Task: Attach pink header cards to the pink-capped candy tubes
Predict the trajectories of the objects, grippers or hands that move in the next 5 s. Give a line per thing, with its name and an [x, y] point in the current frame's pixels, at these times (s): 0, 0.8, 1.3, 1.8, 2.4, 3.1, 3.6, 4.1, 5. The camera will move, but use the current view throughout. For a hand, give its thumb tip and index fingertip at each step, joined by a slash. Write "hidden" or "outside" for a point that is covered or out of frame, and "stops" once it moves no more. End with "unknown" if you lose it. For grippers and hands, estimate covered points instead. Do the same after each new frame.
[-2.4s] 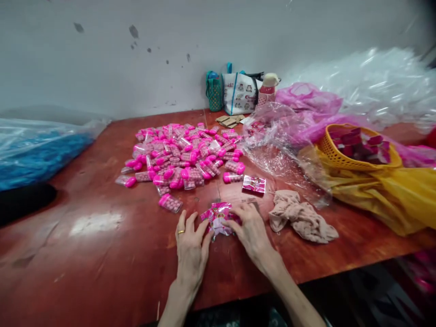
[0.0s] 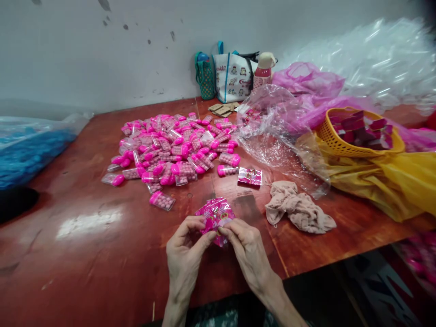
pink printed header sleeve: [215, 230] [204, 227] [197, 227] [177, 219] [175, 220] [174, 222] [175, 223] [178, 224] [189, 223]
pink-capped candy tube: [228, 171] [228, 171] [228, 171] [220, 177] [205, 188] stops
left hand: [212, 232]/[204, 231] [196, 226]/[190, 234] [191, 223]/[195, 221] [164, 215]/[171, 211] [161, 215]/[167, 215] [165, 215]/[170, 215] [166, 215]/[173, 216] [169, 215]/[177, 216] [177, 224]/[188, 217]
right hand: [223, 228]/[221, 242] [211, 225]/[214, 237] [210, 212]/[211, 218] unknown

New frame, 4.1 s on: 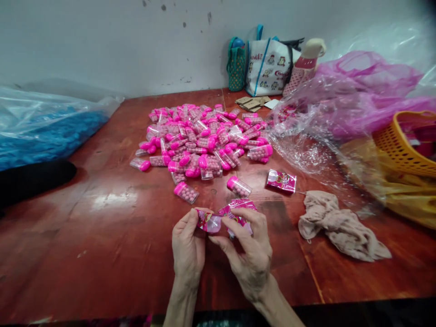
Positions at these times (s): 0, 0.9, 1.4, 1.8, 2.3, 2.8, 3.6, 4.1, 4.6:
pink printed header sleeve: [208, 222] [221, 222] [211, 225] [205, 221] [207, 218] [207, 216] [214, 218] [229, 221] [234, 215]
pink-capped candy tube: [239, 187] [239, 187] [239, 187] [236, 190] [233, 219] [230, 227] [246, 246] [267, 256] [264, 248]
left hand: [199, 210]/[205, 212] [211, 222]/[220, 215] [202, 213]/[203, 211] [193, 212]/[193, 211] [195, 212]/[194, 211] [196, 209]/[193, 205] [225, 216]/[238, 216] [244, 239]/[247, 217] [246, 230]/[251, 220]
right hand: [220, 234]/[220, 219] [225, 228]/[222, 231] [239, 211]/[237, 212] [241, 198]/[240, 193] [241, 233]/[242, 216] [239, 241]/[237, 223] [249, 263]/[251, 241] [270, 274]/[272, 249] [267, 268]/[270, 247]

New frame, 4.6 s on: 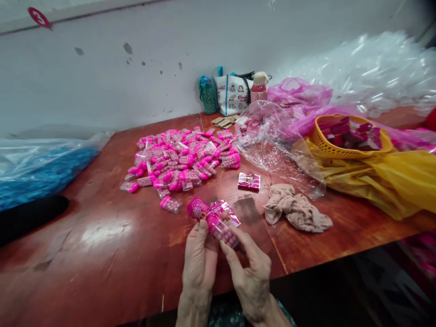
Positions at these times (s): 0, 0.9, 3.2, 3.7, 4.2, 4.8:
right hand: [228, 247]/[227, 229] [222, 239]/[225, 225] [281, 207]/[282, 193] [238, 215]/[241, 203] [229, 218]/[226, 219] [221, 223]/[230, 201]

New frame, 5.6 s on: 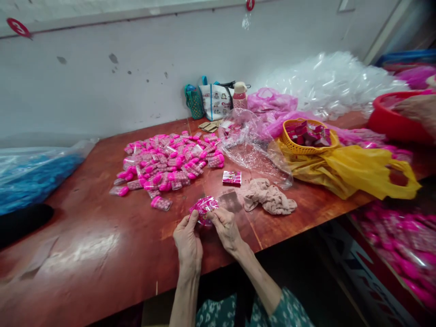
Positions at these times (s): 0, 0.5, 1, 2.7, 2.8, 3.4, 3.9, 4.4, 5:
pink printed header sleeve: [203, 212] [203, 210] [203, 207] [179, 200] [172, 196] [161, 191] [156, 189] [160, 188] [162, 187]
pink-capped candy tube: [215, 160] [215, 160] [215, 160] [215, 160] [215, 160] [219, 156] [190, 190] [193, 197] [193, 199]
left hand: [199, 212]/[197, 214] [197, 216]/[194, 217] [198, 212]/[196, 214] [177, 197]/[176, 199] [169, 194]/[167, 196] [156, 192]/[153, 195] [152, 191]/[149, 194] [160, 190]/[158, 188] [175, 189]/[174, 190]
right hand: [210, 212]/[208, 225] [206, 217]/[207, 218] [205, 216]/[206, 217] [210, 167]/[208, 174] unknown

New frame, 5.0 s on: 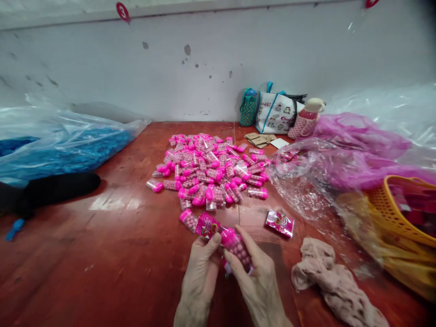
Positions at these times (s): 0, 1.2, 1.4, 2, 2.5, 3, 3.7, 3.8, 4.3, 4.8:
pink printed header sleeve: [209, 227] [220, 230] [225, 229] [227, 233] [235, 250] [224, 231] [237, 229] [235, 225] stops
pink-capped candy tube: [236, 248] [238, 258] [239, 258] [237, 262] [242, 280] [232, 260] [239, 259] [236, 256] [238, 255] [238, 251]
left hand: [223, 233]/[219, 229] [232, 243]/[238, 240] [234, 242]/[241, 244] [240, 249]/[245, 247] [250, 279]/[255, 275] [235, 252]/[239, 254] [239, 244]/[243, 253] [234, 237]/[242, 255] [233, 234]/[242, 263] [237, 236]/[240, 251]
right hand: [230, 252]/[231, 232] [227, 264]/[222, 255] [226, 266]/[220, 256] [226, 263]/[222, 270] [224, 284]/[229, 300] [250, 261]/[249, 251] [254, 244]/[247, 251] [252, 243]/[246, 251] [253, 250]/[241, 239] [250, 247]/[243, 256]

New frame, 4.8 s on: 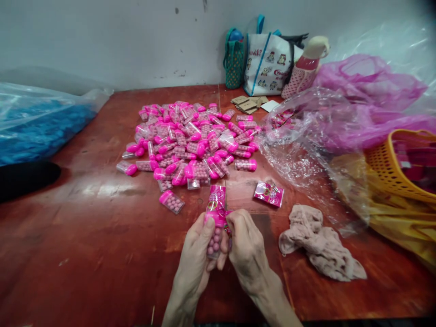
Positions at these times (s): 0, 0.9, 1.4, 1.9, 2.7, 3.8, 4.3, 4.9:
pink printed header sleeve: [217, 203] [224, 205] [221, 203] [212, 204] [213, 218] [210, 218] stops
pink-capped candy tube: [215, 236] [222, 237] [222, 233] [219, 231] [225, 244] [222, 242] stops
left hand: [217, 217]/[221, 232] [223, 219]/[227, 228] [215, 215]/[222, 226] [210, 219]/[216, 219] [218, 235]/[224, 235] [217, 233]/[224, 229] [221, 233]/[225, 238] [214, 234]/[220, 235]
right hand: [232, 226]/[225, 237] [230, 215]/[221, 223] [230, 226]/[223, 220] [217, 236]/[216, 232] [226, 256]/[218, 254] unknown

